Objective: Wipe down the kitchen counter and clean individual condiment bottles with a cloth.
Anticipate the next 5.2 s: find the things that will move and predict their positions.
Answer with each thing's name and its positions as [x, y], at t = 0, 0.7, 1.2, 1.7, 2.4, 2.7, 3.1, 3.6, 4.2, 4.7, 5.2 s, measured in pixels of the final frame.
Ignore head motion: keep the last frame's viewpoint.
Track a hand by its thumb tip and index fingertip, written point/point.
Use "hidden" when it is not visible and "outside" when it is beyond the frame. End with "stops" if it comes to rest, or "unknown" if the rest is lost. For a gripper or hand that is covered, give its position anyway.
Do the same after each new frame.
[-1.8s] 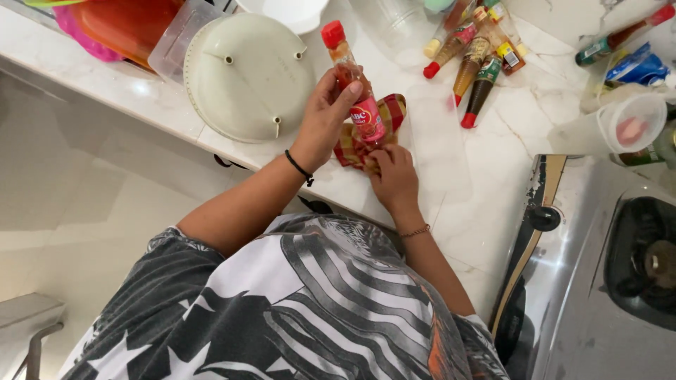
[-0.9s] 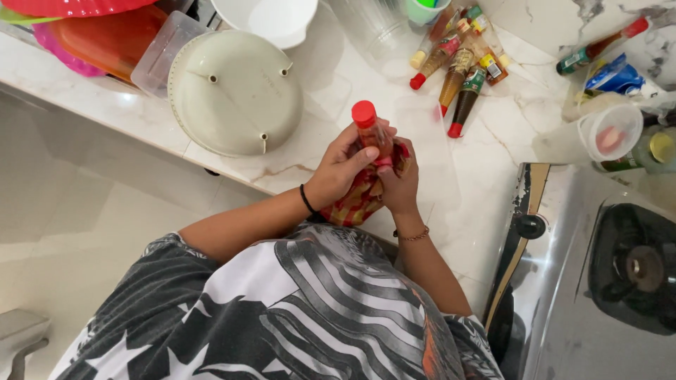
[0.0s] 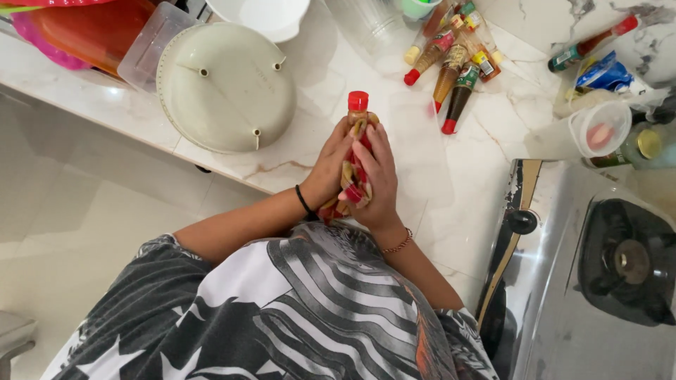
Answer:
red-capped red sauce bottle: [358, 125] [364, 172] [359, 160] [340, 157] [327, 136] [317, 130] [328, 145] [364, 156] [560, 77] [569, 78] [580, 66]
red and yellow checked cloth: [354, 177] [363, 199] [357, 195] [348, 204] [343, 197] [326, 197] [349, 206] [374, 195] [365, 180] [354, 185] [354, 185]
left hand: [353, 132]/[367, 116] [379, 179]/[377, 157] [383, 162]/[377, 143] [359, 167]/[363, 157] [321, 111]/[332, 103] [305, 104]/[323, 107] [332, 136]/[339, 129] [378, 148]/[379, 142] [386, 181]/[391, 137] [371, 179]/[376, 151] [369, 180]/[373, 160]
right hand: [346, 191]/[374, 138] [398, 142]/[370, 130] [379, 155]/[373, 142] [377, 157]/[349, 150] [378, 155]/[352, 145] [349, 172]/[349, 143] [368, 159]/[351, 147] [368, 182]/[383, 154] [535, 85]/[553, 78] [546, 82]/[564, 80] [545, 76]/[555, 84]

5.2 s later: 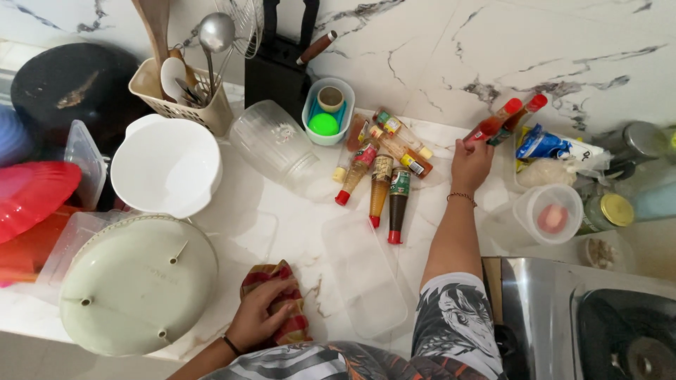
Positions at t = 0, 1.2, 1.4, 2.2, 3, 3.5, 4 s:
red and yellow checked cloth: [277, 303] [277, 303] [277, 303] [277, 303] [335, 334] [272, 332] [308, 341]
yellow-capped bottle with green and yellow label: [402, 133] [402, 133] [403, 137] [352, 291] [240, 330] [260, 331] [254, 338]
left hand: [290, 306]/[291, 282] [294, 308]/[295, 289] [295, 310]/[296, 290] [291, 332]/[274, 285] [256, 338]/[248, 312] [277, 344]/[278, 312] [255, 346]/[262, 313]
right hand: [458, 143]/[470, 150] [424, 157]/[428, 158] [428, 154]/[434, 153] [397, 267]/[401, 255] [392, 324]/[378, 318] [264, 333]/[272, 321] [338, 307]/[287, 286]

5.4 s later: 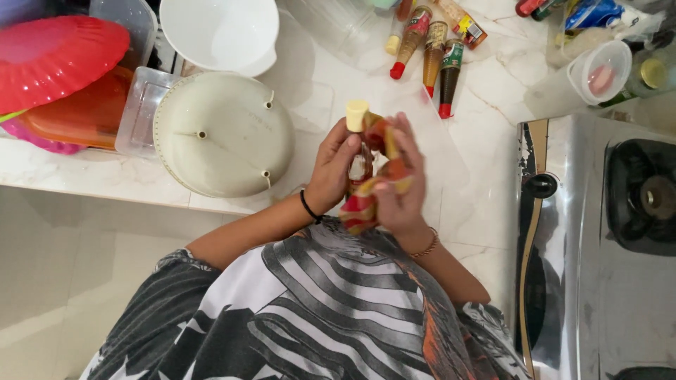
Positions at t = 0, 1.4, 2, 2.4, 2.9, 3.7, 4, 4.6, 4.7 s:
red and yellow checked cloth: [380, 174] [412, 157] [333, 164] [384, 156] [358, 202] [366, 179] [374, 172] stops
yellow-capped bottle with green and yellow label: [359, 153] [339, 140] [371, 206] [348, 157] [347, 186] [322, 134] [329, 130] [350, 160] [357, 155]
left hand: [357, 138]/[370, 126] [340, 125]/[345, 99] [385, 219]/[392, 198] [364, 162]/[359, 148] [366, 198]/[372, 180] [283, 107]/[304, 102] [334, 117]/[331, 105] [352, 150]/[361, 124] [369, 148]/[363, 131]
right hand: [380, 175]/[396, 132] [447, 168]/[434, 123] [368, 166]/[359, 157] [407, 174]/[397, 135] [372, 154]/[346, 158] [394, 148]/[379, 142] [386, 159]/[390, 134] [359, 201]/[362, 164] [353, 194]/[365, 156]

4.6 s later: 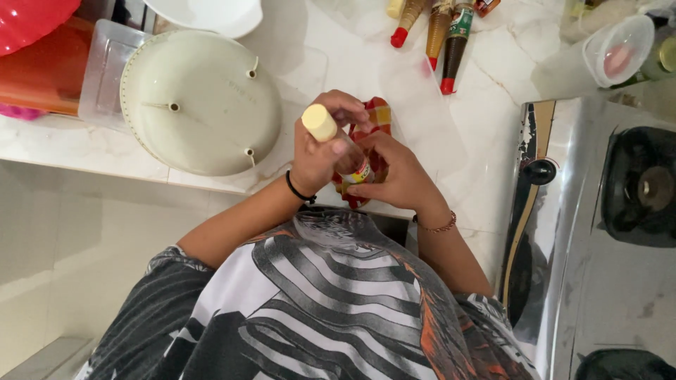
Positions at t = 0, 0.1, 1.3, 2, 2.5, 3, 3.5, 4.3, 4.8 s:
red and yellow checked cloth: [365, 148] [365, 148] [365, 148] [365, 148] [365, 148] [365, 148] [365, 148] [377, 167] [393, 163]
yellow-capped bottle with green and yellow label: [341, 150] [350, 141] outside outside outside stops
yellow-capped orange sauce bottle with barcode: [486, 5] [486, 5] [486, 5] [486, 5] [486, 5] outside [371, 94] [377, 137] [359, 107]
left hand: [344, 142]/[356, 109] [364, 136]/[358, 115] [376, 140]/[382, 134] [373, 140]/[380, 137] [372, 139]/[379, 137] [373, 131]/[377, 119] [368, 101]/[367, 79] [388, 149]/[383, 115] [370, 126]/[357, 87]
right hand: [350, 191]/[355, 151] [344, 182]/[358, 140] outside outside outside outside [402, 130]/[406, 99] [410, 130]/[395, 123] [427, 159]/[428, 131]

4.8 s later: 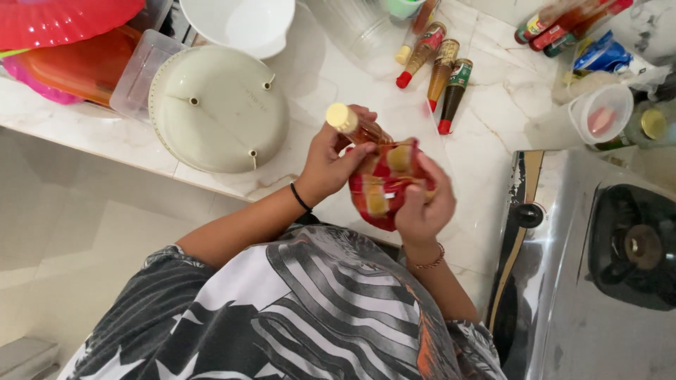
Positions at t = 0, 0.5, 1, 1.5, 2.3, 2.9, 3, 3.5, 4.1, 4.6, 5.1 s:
red and yellow checked cloth: [389, 185] [380, 197] [400, 203] [375, 203] [382, 196] [379, 204] [378, 203] [384, 221] [374, 198] [379, 176] [374, 210]
yellow-capped orange sauce bottle with barcode: [361, 129] [370, 156] [371, 148] [367, 144] [383, 167] [382, 160] [379, 154] [363, 165] [374, 146] [356, 137] [363, 156]
left hand: [369, 146]/[361, 111] [376, 172]/[380, 142] [375, 169]/[385, 131] [358, 135]/[374, 129] [377, 155]/[392, 152] [380, 153]/[396, 156] [391, 164]/[394, 155] [364, 192]/[370, 140] [368, 144]/[368, 128] [340, 118]/[357, 113] [345, 135]/[375, 121]
right hand: [416, 176]/[419, 152] [407, 150]/[399, 128] [430, 161]/[409, 163] [383, 181]/[390, 174] [384, 171]/[405, 164] [391, 170]/[409, 163] [396, 168]/[408, 158] [401, 160]/[358, 157] [373, 185]/[386, 176] [331, 215]/[360, 194] [396, 185]/[392, 171]

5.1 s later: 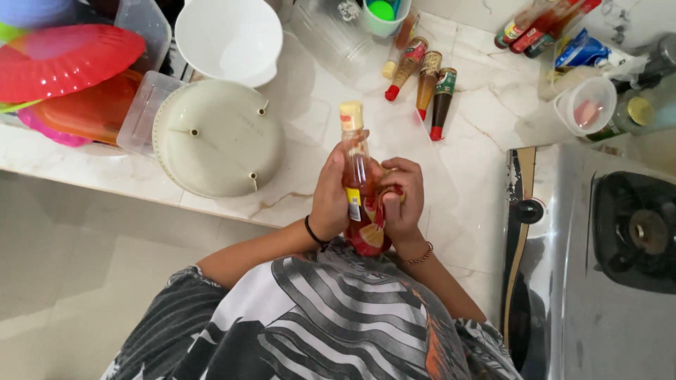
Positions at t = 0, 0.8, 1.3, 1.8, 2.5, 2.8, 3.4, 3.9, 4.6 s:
red and yellow checked cloth: [372, 220] [370, 254] [378, 236] [371, 222] [350, 215] [350, 215] [350, 215] [364, 203] [372, 195]
yellow-capped orange sauce bottle with barcode: [356, 169] [378, 227] [376, 187] [361, 172] [348, 144] [349, 138] [349, 126] [481, 50] [514, 35]
left hand: [335, 151]/[364, 134] [397, 238]/[398, 214] [398, 207]/[399, 187] [377, 176]/[373, 160] [348, 135]/[358, 125] [335, 119]/[363, 112] [365, 129]/[348, 103] [371, 193]/[374, 156] [372, 189]/[376, 157]
right hand: [389, 193]/[384, 180] [386, 177]/[365, 188] [402, 167]/[374, 174] [414, 182]/[393, 187] [373, 175]/[363, 169] [359, 190]/[353, 165] [350, 168]/[360, 140] [460, 85]/[475, 70] [494, 53]/[511, 45]

